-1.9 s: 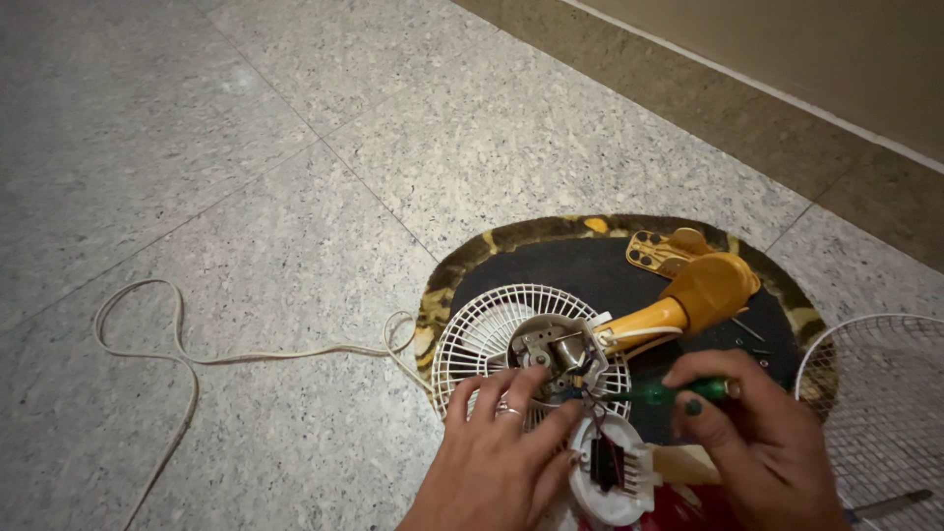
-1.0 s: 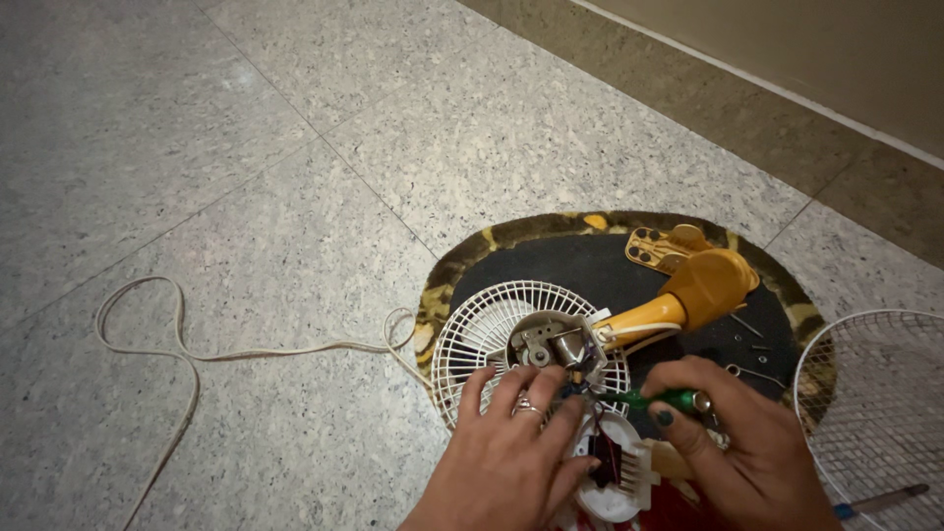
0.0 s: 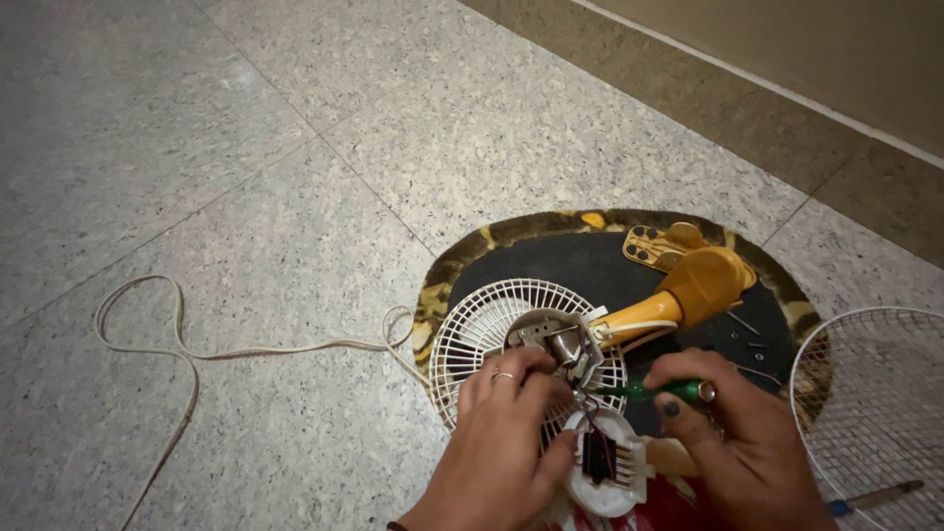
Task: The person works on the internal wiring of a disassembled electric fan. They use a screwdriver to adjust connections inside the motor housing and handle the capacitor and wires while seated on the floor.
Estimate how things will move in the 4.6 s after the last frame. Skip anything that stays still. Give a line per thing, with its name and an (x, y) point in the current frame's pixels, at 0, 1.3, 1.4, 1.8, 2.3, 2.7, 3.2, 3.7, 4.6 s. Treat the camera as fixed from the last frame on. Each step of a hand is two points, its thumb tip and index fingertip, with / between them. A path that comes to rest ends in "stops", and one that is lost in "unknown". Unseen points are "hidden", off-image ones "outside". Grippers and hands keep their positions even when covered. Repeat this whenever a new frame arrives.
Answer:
green-handled screwdriver: (655, 391) (631, 402) (630, 402) (627, 403) (646, 394) (655, 392) (631, 403) (618, 385) (616, 388)
left hand: (569, 442)/(562, 395) (537, 438)/(549, 385) (535, 442)/(550, 388) (540, 449)/(553, 393) (537, 440)/(558, 390) (544, 429)/(565, 393) (543, 422)/(541, 399) (553, 409)/(545, 389) (572, 382)/(570, 363)
right hand: (671, 406)/(656, 384) (644, 428)/(632, 411) (642, 425)/(630, 406) (641, 428)/(627, 406) (659, 412)/(646, 391) (669, 401)/(658, 382) (594, 409)/(599, 390) (599, 397)/(588, 402) (589, 402)/(582, 402)

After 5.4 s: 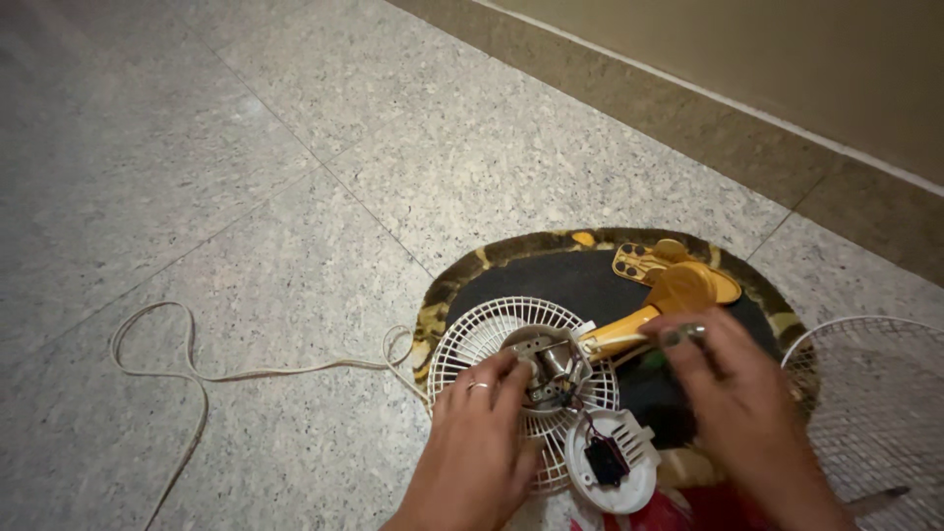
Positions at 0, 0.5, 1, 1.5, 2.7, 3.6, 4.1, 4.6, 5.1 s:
green-handled screwdriver: (661, 351) (605, 317) (610, 347) (593, 389) (620, 407) (609, 421) (579, 427) (619, 385) (623, 402)
fan body with white grille, exposed motor and yellow stand: (543, 369) (548, 366) (525, 366) (518, 372) (515, 374) (515, 375) (519, 367) (514, 378) (519, 379)
left hand: (526, 446)/(516, 372) (427, 402)/(440, 341) (478, 379)/(485, 340) (479, 388)/(512, 355) (474, 394)/(503, 358) (475, 397)/(502, 361) (471, 389)/(508, 354) (477, 381)/(500, 357) (472, 394)/(503, 353)
right hand: (675, 341)/(651, 334) (620, 300)/(606, 295) (631, 336)/(619, 329) (604, 378)/(599, 368) (637, 392)/(625, 378) (619, 421)/(602, 399) (605, 422)/(590, 406) (637, 392)/(621, 378) (629, 400)/(628, 389)

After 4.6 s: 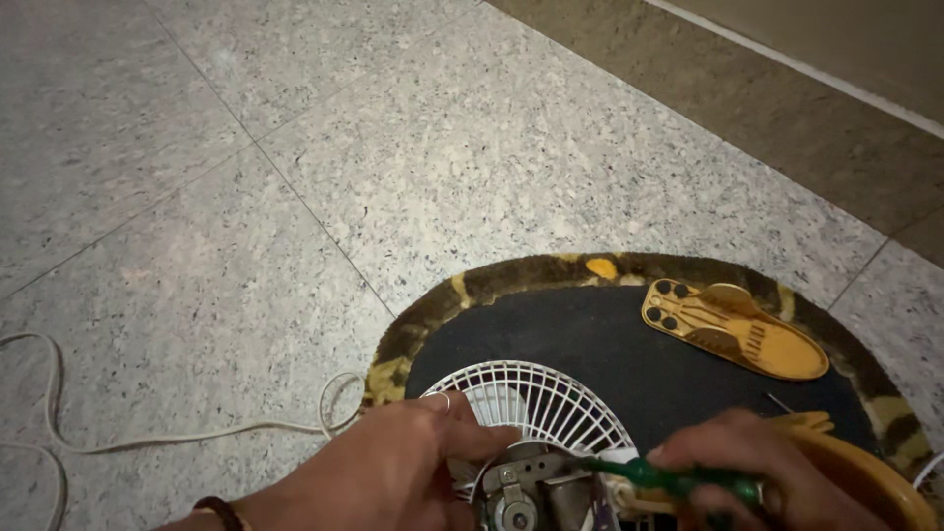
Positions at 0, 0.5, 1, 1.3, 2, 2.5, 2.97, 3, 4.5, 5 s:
green-handled screwdriver: (671, 478) (665, 477) (658, 481) (650, 481) (619, 500) (623, 490) (622, 502) (622, 502) (675, 471) (656, 480)
left hand: (479, 492)/(510, 442) (472, 510)/(515, 437) (475, 507)/(518, 432) (471, 519)/(513, 443) (468, 519)/(519, 445) (465, 520)/(512, 450) (460, 520)/(516, 451) (460, 521)/(514, 453) (478, 522)/(521, 447) (509, 500)/(530, 451)
right hand: (700, 495)/(673, 464) (674, 477)/(670, 456) (666, 484)/(655, 457) (660, 489)/(651, 467) (645, 510)/(616, 485) (643, 508)/(621, 471) (636, 514)/(616, 482) (637, 515)/(617, 483) (683, 484)/(675, 449) (677, 484)/(660, 456)

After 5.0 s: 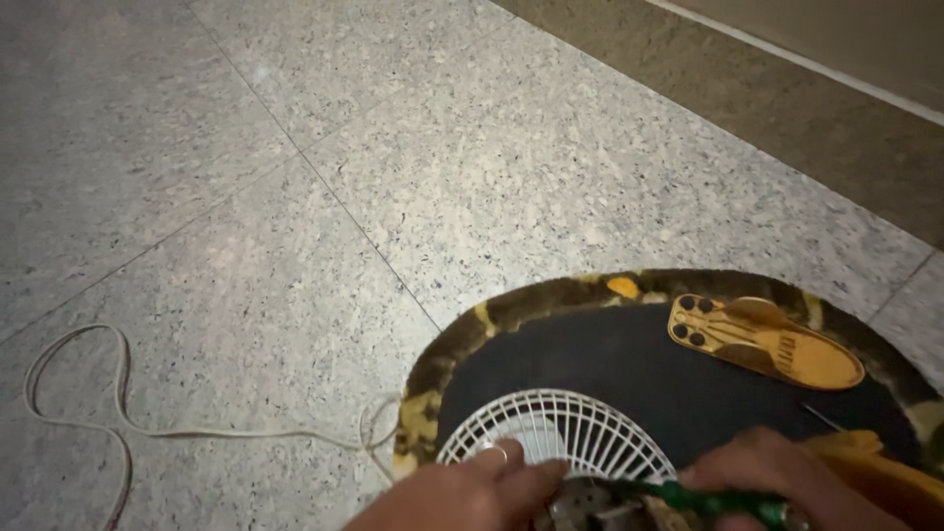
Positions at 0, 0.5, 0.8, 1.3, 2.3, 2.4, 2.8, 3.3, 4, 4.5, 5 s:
green-handled screwdriver: (696, 500) (711, 510) (684, 512) (680, 506) (732, 480) (728, 483) (720, 487) (718, 513) outside outside outside
fan body with white grille, exposed motor and yellow stand: (587, 513) (591, 522) (594, 528) outside outside outside (606, 530) (589, 519) outside (597, 511) (584, 501)
left hand: (545, 516)/(566, 467) outside/(570, 469) outside/(560, 467) outside/(553, 469) outside/(612, 451) outside/(609, 462) outside/(602, 471) outside/(594, 444) outside/(539, 476) outside/(533, 515) outside/(522, 511)
right hand: (718, 506)/(700, 475) (738, 514)/(710, 477) (703, 525)/(675, 485) (697, 525)/(666, 475) (746, 477)/(726, 447) (741, 486)/(728, 448) (725, 509)/(705, 455) (728, 528)/(712, 479) outside/(760, 526) outside outside/(722, 524)

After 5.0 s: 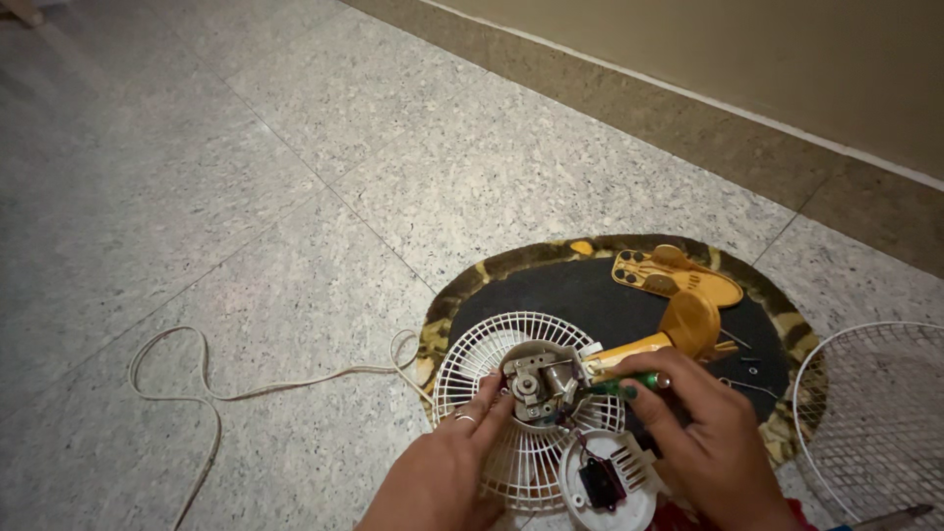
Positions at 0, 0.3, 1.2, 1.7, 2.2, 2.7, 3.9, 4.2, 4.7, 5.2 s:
green-handled screwdriver: (627, 385) (616, 384) (632, 374) (620, 382) (620, 382) (642, 371) (622, 372) (624, 371) (605, 380) (633, 370)
left hand: (492, 523)/(502, 398) (499, 526)/(510, 399) (499, 530)/(513, 402) (501, 529)/(514, 400) (498, 528)/(511, 400) (499, 518)/(501, 405) (505, 501)/(506, 386) stops
right hand: (630, 388)/(621, 371) (621, 391)/(613, 373) (643, 377)/(634, 360) (617, 391)/(614, 370) (622, 390)/(615, 372) (655, 374)/(649, 355) (622, 383)/(620, 364) (628, 381)/(626, 362) (603, 394)/(602, 367) (643, 371)/(634, 355)

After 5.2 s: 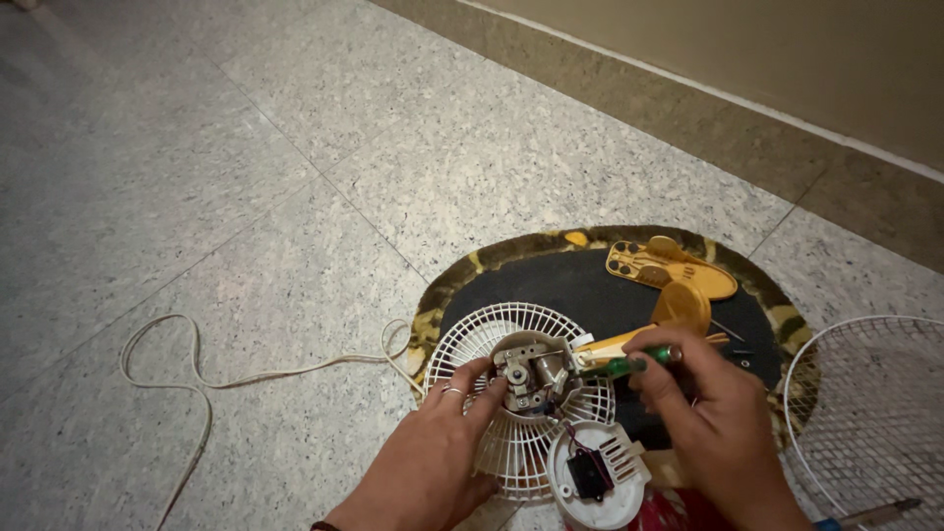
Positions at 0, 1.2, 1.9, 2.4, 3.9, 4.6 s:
green-handled screwdriver: (631, 363) (611, 372) (617, 354) (583, 356) (667, 348) (611, 398)
left hand: (495, 492)/(499, 375) (493, 493)/(497, 375) (476, 505)/(494, 386) (466, 514)/(497, 391) (463, 504)/(492, 399) (535, 447)/(548, 421)
right hand: (641, 364)/(633, 347) (624, 373)/(616, 359) (630, 360)/(622, 336) (581, 364)/(574, 344) (656, 339)/(648, 350) (585, 406)/(580, 394)

